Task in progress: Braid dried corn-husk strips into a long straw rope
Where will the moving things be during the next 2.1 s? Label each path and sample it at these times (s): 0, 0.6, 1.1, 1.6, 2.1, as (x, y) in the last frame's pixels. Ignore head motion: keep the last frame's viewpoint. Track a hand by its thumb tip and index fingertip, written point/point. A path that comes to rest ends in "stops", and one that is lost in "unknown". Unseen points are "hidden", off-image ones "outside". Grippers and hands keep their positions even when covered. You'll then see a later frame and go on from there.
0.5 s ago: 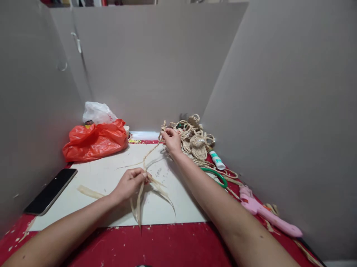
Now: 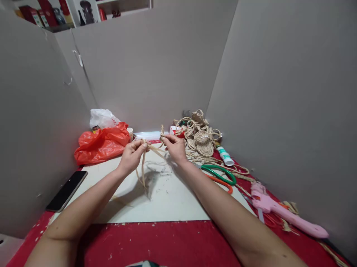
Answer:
braided corn-husk rope: (155, 147) (160, 139) (165, 146) (175, 146) (169, 112)
left hand: (148, 145)/(148, 152) (159, 140)/(157, 146) (162, 148)/(160, 153) (161, 153)/(161, 158) (138, 128)/(138, 130)
right hand: (162, 137)/(161, 137) (160, 143)/(157, 144) (166, 146)/(165, 146) unknown

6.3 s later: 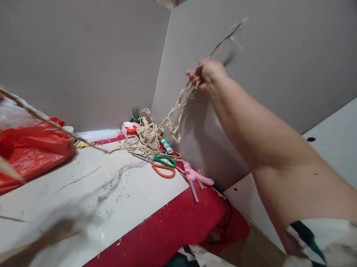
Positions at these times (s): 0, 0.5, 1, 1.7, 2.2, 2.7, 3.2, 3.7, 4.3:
braided corn-husk rope: (167, 122) (129, 161) (115, 151) (115, 144) (118, 151) (119, 152) (121, 154) (126, 158) (116, 151)
right hand: (201, 67)/(191, 66) (154, 130)/(152, 126) (120, 153)/(121, 154) (124, 142)/(126, 142) (123, 148)/(127, 149) (121, 154)/(120, 151) (123, 155)/(126, 158) (126, 157)/(131, 157) (115, 138)/(118, 141)

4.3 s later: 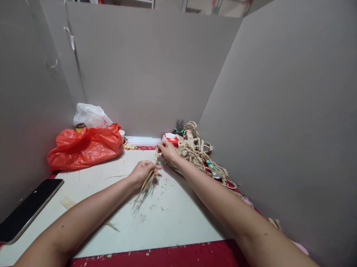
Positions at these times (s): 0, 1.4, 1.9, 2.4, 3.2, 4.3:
braided corn-husk rope: (157, 157) (145, 159) (144, 161) (145, 160) (146, 158) (142, 159)
wide corn-husk strip: (69, 203) (69, 203) (51, 217) (125, 157) (157, 182) (145, 191)
left hand: (157, 168)/(157, 171) (147, 163)/(149, 165) (150, 166)/(150, 168) unknown
right hand: (157, 145)/(159, 149) (147, 159)/(148, 163) (68, 224)/(75, 211) (131, 147)/(135, 146) (147, 167)/(150, 171) (145, 168)/(151, 170)

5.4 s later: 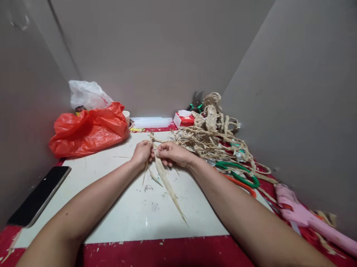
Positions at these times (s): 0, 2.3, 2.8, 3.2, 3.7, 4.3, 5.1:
wide corn-husk strip: (166, 180) (171, 165) hidden hidden hidden hidden hidden
right hand: (155, 155)/(158, 155) (161, 167)/(168, 169) (133, 129)/(135, 139) (160, 134)/(162, 140) (155, 143)/(159, 149) stops

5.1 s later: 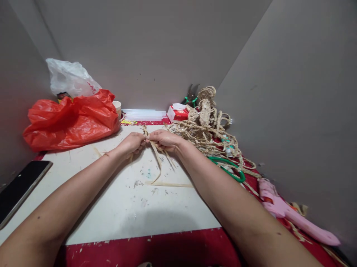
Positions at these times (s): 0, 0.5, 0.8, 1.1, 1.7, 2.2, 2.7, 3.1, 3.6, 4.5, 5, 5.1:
thin corn-husk strip: (169, 185) (169, 185) (169, 185) (165, 184) (153, 183) (162, 140) (160, 143) (158, 145) (162, 172) (165, 160) hidden hidden
right hand: (145, 139)/(150, 142) (150, 142)/(152, 147) (152, 132)/(151, 132) (153, 186)/(157, 183) (163, 181)/(161, 182) (159, 132)/(162, 134) unknown

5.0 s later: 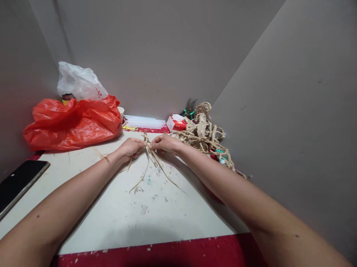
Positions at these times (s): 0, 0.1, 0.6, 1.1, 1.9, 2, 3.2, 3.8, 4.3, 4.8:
left hand: (149, 145)/(145, 147) (149, 145)/(145, 147) (150, 145)/(148, 149) (151, 146)/(150, 149) (150, 147)/(150, 152) (150, 147)/(151, 150) (148, 146)/(145, 145) (148, 147)/(145, 144) (148, 145)/(145, 144) (145, 146)/(146, 147)
right hand: (148, 148)/(153, 148) (149, 149)/(153, 148) (150, 149)/(154, 153) (151, 147)/(154, 152) (153, 147)/(153, 153) (152, 147)/(151, 153) (149, 137)/(156, 147) (144, 141)/(152, 151) (146, 147)/(149, 152) (145, 149)/(147, 152)

